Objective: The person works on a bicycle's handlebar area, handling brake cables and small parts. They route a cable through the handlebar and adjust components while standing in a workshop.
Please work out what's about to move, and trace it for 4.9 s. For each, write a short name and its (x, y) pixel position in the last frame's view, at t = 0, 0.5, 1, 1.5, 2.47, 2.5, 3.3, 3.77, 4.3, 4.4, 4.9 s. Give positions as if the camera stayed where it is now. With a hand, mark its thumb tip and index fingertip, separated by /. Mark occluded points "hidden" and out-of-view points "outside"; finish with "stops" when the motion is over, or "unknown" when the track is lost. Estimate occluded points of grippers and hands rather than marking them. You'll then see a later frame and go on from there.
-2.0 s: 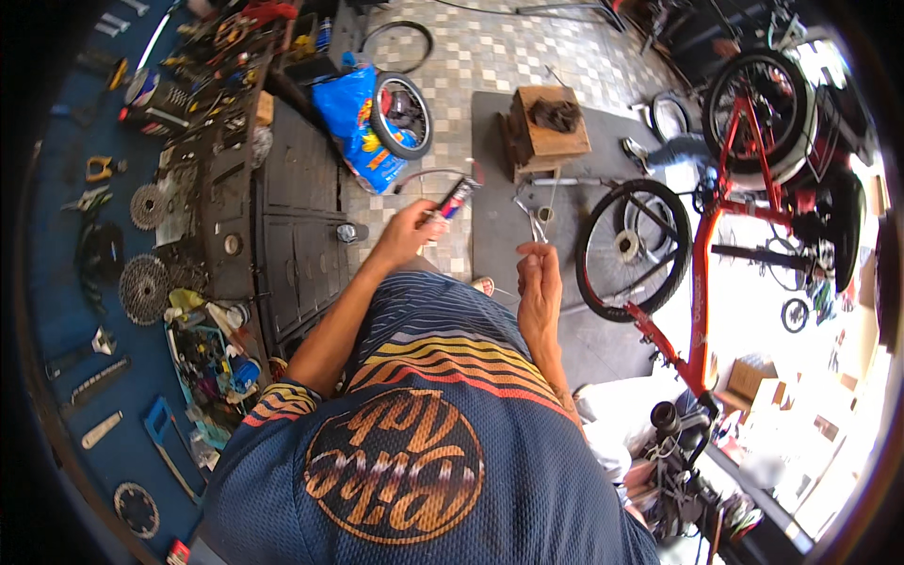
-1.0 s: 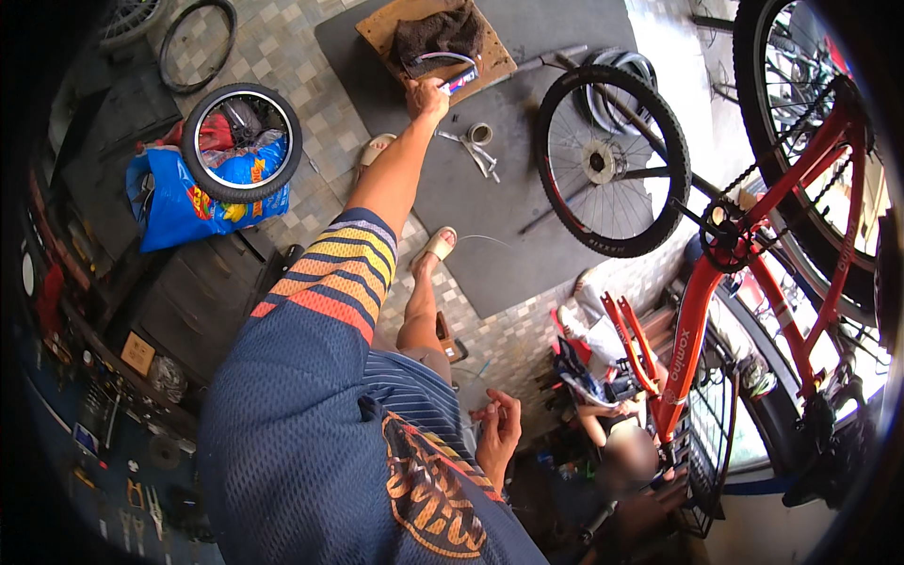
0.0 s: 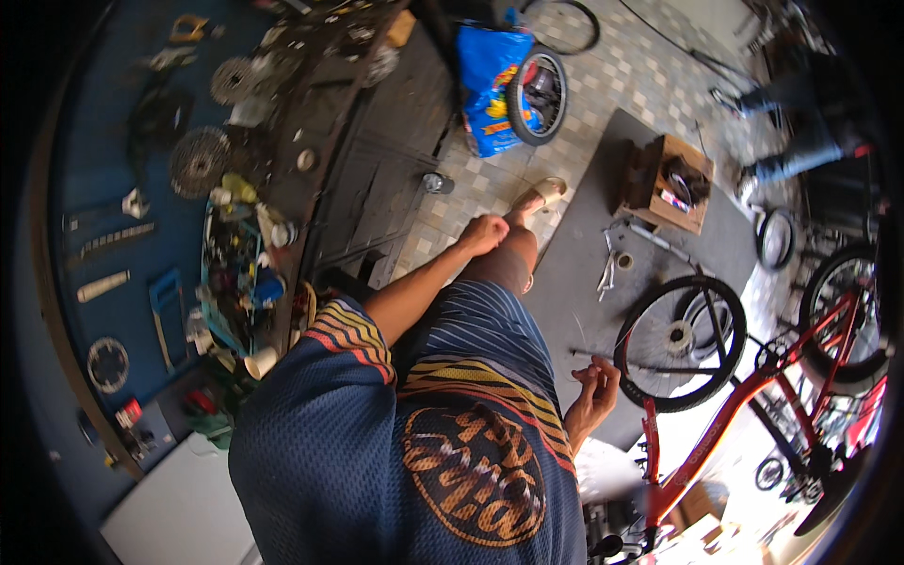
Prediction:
black brake cable housing: hidden hidden hidden hidden (596, 506) (598, 508) (604, 522) (609, 504) (618, 501) (621, 499) (609, 479)
thin steel brake wire: (603, 265) (557, 273) (492, 284) (597, 353) hidden hidden hidden hidden hidden hidden hidden
left hand: (505, 232)/(506, 232) (414, 171)/(421, 164) (349, 35)/(349, 24) outside (591, 503)/(593, 498) (592, 505)/(594, 500) (600, 514)/(604, 515) (608, 468)/(613, 467) (631, 467)/(634, 466) (637, 466)/(641, 465) (597, 425)/(598, 421)
right hand: (595, 367)/(593, 360) (558, 297)/(557, 281) (561, 275)/(564, 256) (575, 309)/(579, 301) (587, 529)/(596, 516) (589, 530)/(599, 516) (605, 540)/(609, 532) (607, 538)/(613, 531) (610, 537)/(612, 532) (609, 536)/(610, 531) (616, 532)/(616, 525)

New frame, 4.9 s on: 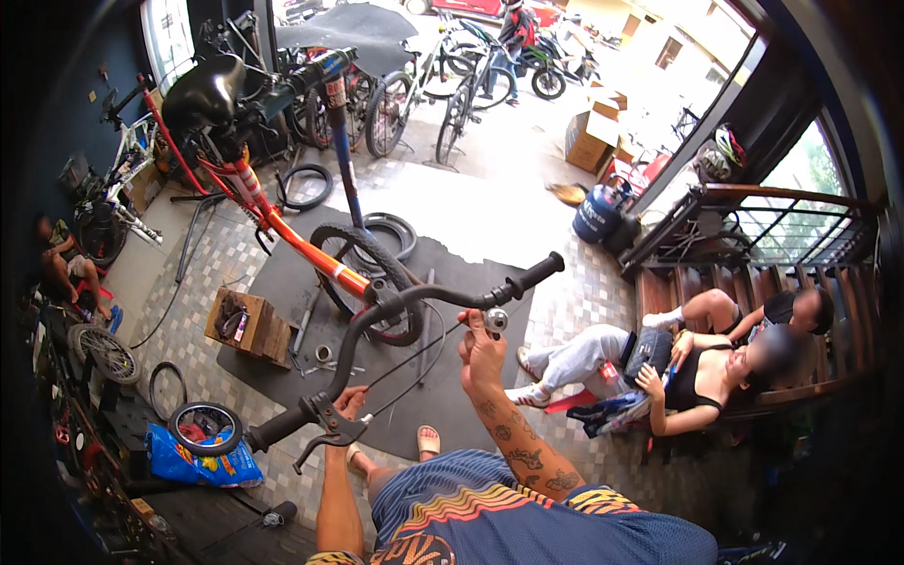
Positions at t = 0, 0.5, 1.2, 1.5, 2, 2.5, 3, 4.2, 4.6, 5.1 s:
black brake cable housing: (410, 357) (420, 340) (436, 315) (434, 319) (428, 321) (426, 322) (419, 325) (176, 508) (176, 510) (165, 489)
thin steel brake wire: hidden hidden hidden (449, 343) (484, 329) (519, 314) hidden hidden hidden (182, 486)
left hand: (362, 392)/(365, 389) (397, 342)/(405, 337) (402, 311)/(405, 307) (399, 308)/(401, 306) (397, 309)/(396, 305) (393, 309)/(395, 307) (387, 325)/(392, 326) (182, 532)/(180, 535) (179, 504)/(176, 509) (165, 490)/(163, 495)
right hand: (475, 311)/(467, 316) (484, 304)/(478, 305) (477, 313)/(469, 312) (477, 315)/(468, 313) (477, 316)/(465, 315) (470, 319)/(462, 318) (461, 327)/(455, 319) (212, 391)/(219, 376) (178, 494)/(171, 492) (169, 479)/(169, 476)

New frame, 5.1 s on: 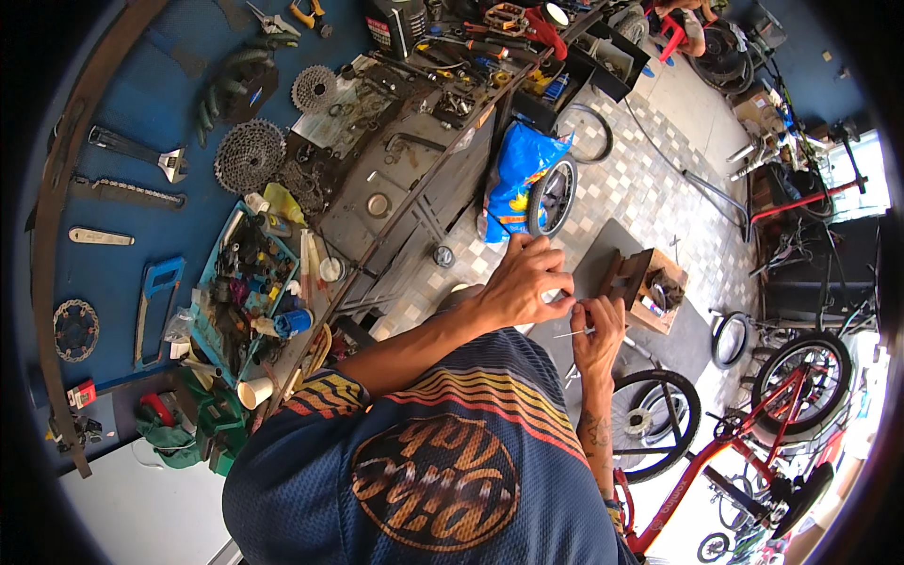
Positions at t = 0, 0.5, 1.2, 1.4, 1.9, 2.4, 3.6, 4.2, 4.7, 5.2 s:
black brake cable housing: (565, 291) (564, 216) (622, 266) (625, 262) (635, 213) (642, 204) (638, 225) (627, 224) (636, 226) (632, 201)
black-handled cable cutters: hidden hidden hidden hidden outside (410, 130) (488, 85) (603, 181) (627, 169) (664, 234)
left hand: (568, 302)/(563, 295) (555, 172)/(551, 164) (487, 52)/(490, 44) (481, 49)/(490, 42) (434, 20)/(446, 11) (408, 141)/(373, 127) (387, 121)/(391, 73) (578, 224)/(591, 187) (585, 210)/(611, 177) (614, 259)/(648, 235)
right hand: (578, 306)/(582, 310) (589, 263)/(590, 272) (619, 313)/(610, 321) (623, 308)/(614, 317) (649, 265)/(641, 277) (664, 256)/(659, 264) (664, 271)/(661, 279) (661, 268)/(662, 277) (665, 274)/(666, 279) (658, 254)/(648, 267)

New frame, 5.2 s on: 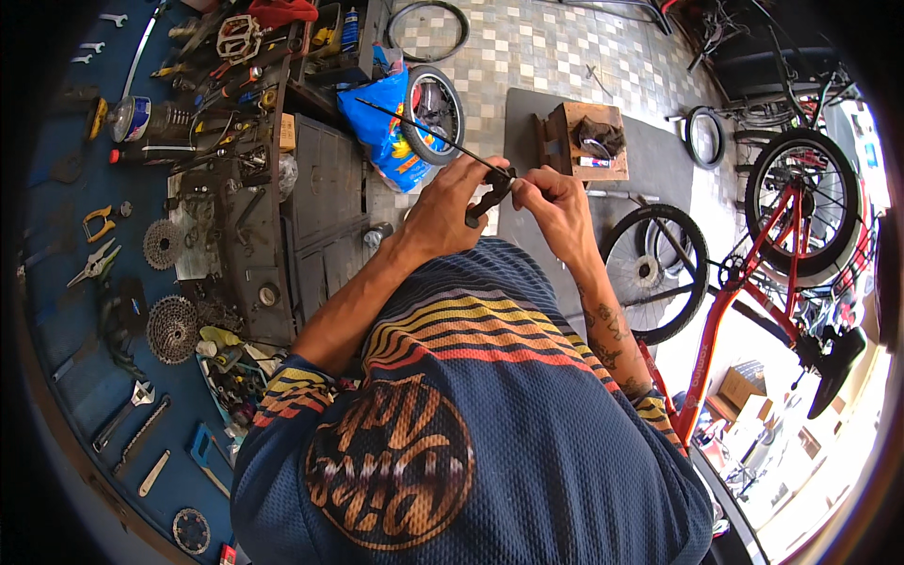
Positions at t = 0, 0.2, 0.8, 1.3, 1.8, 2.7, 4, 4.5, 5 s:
black brake cable housing: (452, 144) (462, 133) (490, 122) (484, 161) (535, 161) (462, 163) (401, 156) (349, 76) (330, 77)
thin steel brake wire: hidden hidden hidden hidden hidden hidden (474, 240) (441, 151) (437, 157)
black-handled cable cutters: (489, 195) (494, 191) (473, 187) (452, 234) (410, 239) (246, 240) stops
left hand: (477, 214)/(501, 162) (484, 208)/(503, 166) (468, 210)/(463, 179) (444, 250)/(433, 231) (397, 249)/(378, 248) (465, 193)/(467, 197) (383, 129)/(406, 136) (367, 89)/(390, 86) (360, 98)/(382, 90)
right hand: (518, 188)/(519, 202) (522, 183)/(519, 196) (498, 147)/(489, 172) (485, 198)/(469, 214) (517, 202)/(499, 215) (468, 215)/(451, 225) (569, 89)/(581, 97) (453, 175)/(462, 195) (450, 187)/(459, 205)

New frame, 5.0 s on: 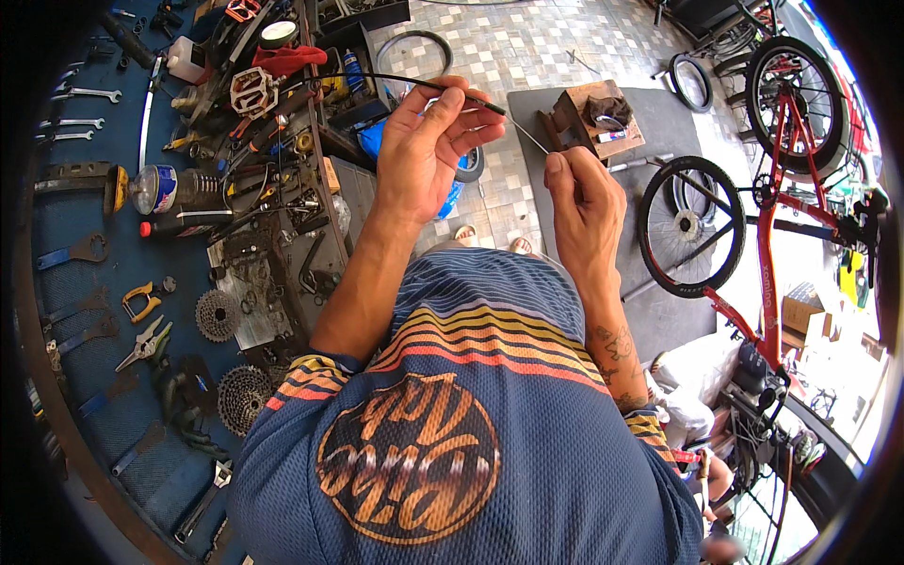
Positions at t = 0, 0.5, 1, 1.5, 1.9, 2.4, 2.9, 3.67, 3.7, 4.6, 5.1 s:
black brake cable housing: (410, 81) (416, 88) (407, 96) (407, 97) (421, 90) (428, 92) (428, 99) (459, 109) (467, 110) (575, 220) (570, 235)
thin steel brake wire: (530, 137) (529, 146) (521, 163) (524, 161) (530, 163) (533, 164) (534, 174) (532, 206) (532, 207) hidden hidden
left hand: (448, 94)/(463, 86) (455, 103)/(467, 94) (449, 115)/(462, 108) (443, 114)/(459, 107) (452, 116)/(468, 110) (458, 116)/(475, 112) (473, 125)/(485, 122) (515, 173)/(519, 169) (516, 175)/(520, 171) (301, 165)/(300, 166) (301, 169)/(293, 170)
right hand: (550, 159)/(559, 176) (548, 168)/(557, 185) (533, 178)/(544, 188) (539, 177)/(549, 189) (547, 177)/(557, 189) (548, 179)/(556, 192) (519, 207)/(538, 195) (536, 206)/(542, 188) (539, 208)/(542, 190) (585, 136)/(569, 139) (575, 162)/(565, 153)

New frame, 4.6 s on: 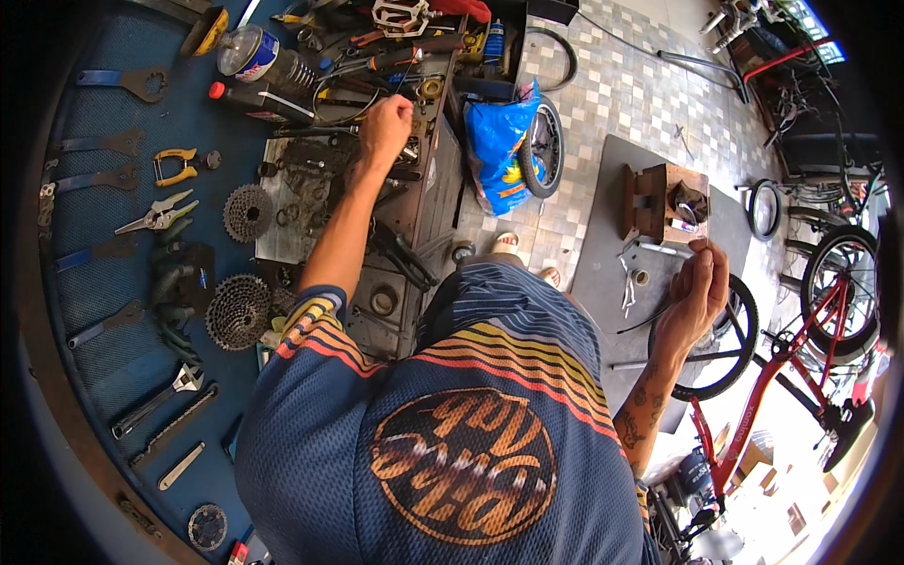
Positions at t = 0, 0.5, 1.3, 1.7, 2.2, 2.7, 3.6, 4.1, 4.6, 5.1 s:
black brake cable housing: (661, 312) (648, 320) (667, 274) (662, 281) hidden hidden hidden hidden hidden hidden
thin steel brake wire: hidden hidden (655, 255) (648, 259) (663, 277) (669, 287) hidden hidden hidden hidden
small black cable end cap: hidden hidden (626, 208) (634, 232) (688, 295) (695, 306) (690, 313) (686, 314) (687, 311) (685, 298)
left hand: (412, 107)/(410, 107) (407, 110)/(398, 107) (615, 206)/(624, 191) (623, 230)/(634, 216) (676, 299)/(691, 282) (688, 314)/(704, 297) (687, 321)/(701, 307) (683, 322)/(697, 307) (683, 320)/(697, 305) (678, 306)/(691, 289)
right hand: (707, 252)/(692, 244) (684, 264)/(679, 250) (666, 283)/(669, 268) (661, 290)/(666, 274) (653, 273)/(649, 260) (666, 279)/(662, 272) (666, 283)/(664, 278) (665, 285)/(662, 277) (664, 282)/(662, 276) (666, 281)/(668, 271)

